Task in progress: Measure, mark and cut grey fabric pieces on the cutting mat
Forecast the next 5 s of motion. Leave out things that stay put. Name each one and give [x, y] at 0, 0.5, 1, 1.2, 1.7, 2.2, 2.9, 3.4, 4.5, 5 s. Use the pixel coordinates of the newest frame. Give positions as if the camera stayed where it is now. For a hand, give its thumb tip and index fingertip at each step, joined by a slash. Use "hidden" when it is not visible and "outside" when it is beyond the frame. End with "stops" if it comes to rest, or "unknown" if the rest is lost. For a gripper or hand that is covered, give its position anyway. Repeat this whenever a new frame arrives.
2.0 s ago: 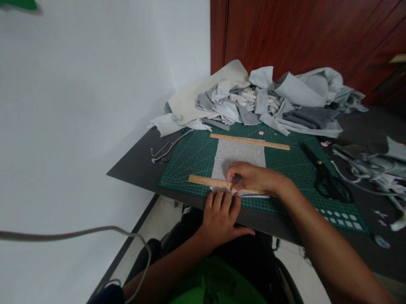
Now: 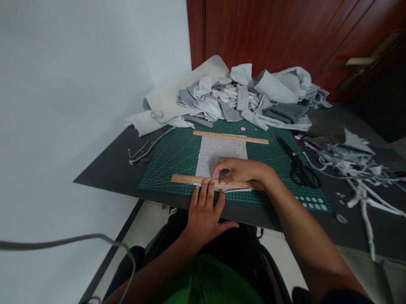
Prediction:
left hand: [239, 226]/[222, 191] [239, 225]/[222, 191] [238, 225]/[223, 191] [238, 225]/[223, 191] [240, 227]/[223, 192] [239, 227]/[223, 192] [244, 216]/[221, 186] [225, 185]/[222, 189] [223, 182]/[219, 188] [225, 186]/[220, 189]
right hand: [222, 184]/[214, 182] [225, 181]/[214, 182] [224, 182]/[214, 183] [224, 182]/[214, 183] [223, 187]/[213, 182] [223, 187]/[213, 182] [221, 187]/[213, 182] [224, 186]/[217, 181] [279, 132]/[278, 128] [289, 139]/[287, 137]

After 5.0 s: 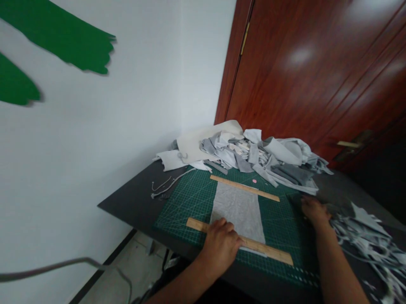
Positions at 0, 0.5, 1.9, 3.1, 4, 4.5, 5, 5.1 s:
round pink tailor's chalk: [254, 181] [254, 181] [253, 180] [255, 178] [248, 188] stops
right hand: [303, 199]/[301, 196] [304, 199]/[303, 200] [249, 185]/[251, 180] [252, 175]/[253, 178] [248, 187]/[250, 187] [249, 187]/[250, 188] [248, 186]/[250, 185] [248, 184]/[249, 183]

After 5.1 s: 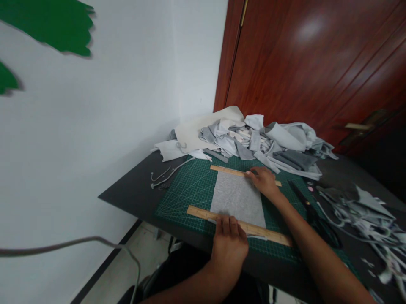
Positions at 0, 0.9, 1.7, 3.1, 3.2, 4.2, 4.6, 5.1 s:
round pink tailor's chalk: [247, 174] [244, 197] [252, 234] hidden hidden hidden hidden hidden
left hand: [241, 231]/[238, 224] [242, 232]/[240, 233] [241, 224]/[240, 231] [242, 232]/[239, 234] [242, 233]/[238, 233] [236, 232]/[235, 231] [236, 233]/[239, 230] [237, 237]/[237, 229]
right hand: [248, 172]/[250, 171] [242, 199]/[240, 199] [254, 234]/[254, 234] [251, 237]/[236, 228] [250, 237]/[236, 229] [246, 235]/[235, 229] [255, 239]/[239, 228] [281, 250]/[262, 238]

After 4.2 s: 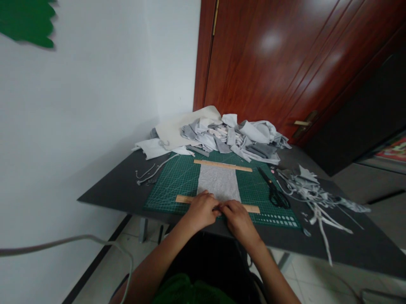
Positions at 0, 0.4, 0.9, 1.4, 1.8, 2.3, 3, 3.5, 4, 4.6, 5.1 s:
round pink tailor's chalk: hidden hidden hidden [238, 202] [221, 205] [219, 205] [219, 205] [219, 206] [220, 205] hidden hidden
left hand: [218, 212]/[218, 211] [218, 213]/[221, 209] [220, 215]/[219, 209] [221, 212]/[221, 209] [220, 210]/[219, 213] [219, 204]/[220, 209] [219, 203]/[220, 209] [219, 204]/[218, 210] [219, 203]/[219, 209] [220, 207]/[223, 209] [218, 207]/[223, 208]
right hand: [226, 213]/[217, 209] [233, 214]/[221, 207] [252, 218]/[239, 213] [241, 204]/[235, 205] [223, 205]/[220, 205] [225, 205]/[219, 206] [229, 212]/[225, 208] [228, 205]/[225, 209] [226, 208]/[223, 207] [227, 216]/[224, 209] [234, 213]/[225, 209]

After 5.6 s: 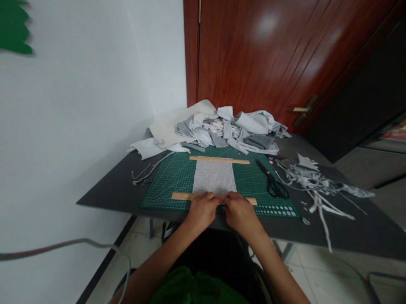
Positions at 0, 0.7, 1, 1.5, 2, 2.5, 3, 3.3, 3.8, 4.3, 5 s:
left hand: [216, 202]/[218, 205] [217, 203]/[218, 207] [217, 202]/[220, 206] [214, 204]/[219, 209] [215, 207]/[220, 207] [219, 208]/[219, 208] [213, 208]/[215, 206] [202, 206]/[204, 207] [179, 208]/[187, 207] [188, 211]/[195, 209] [205, 208]/[210, 203]

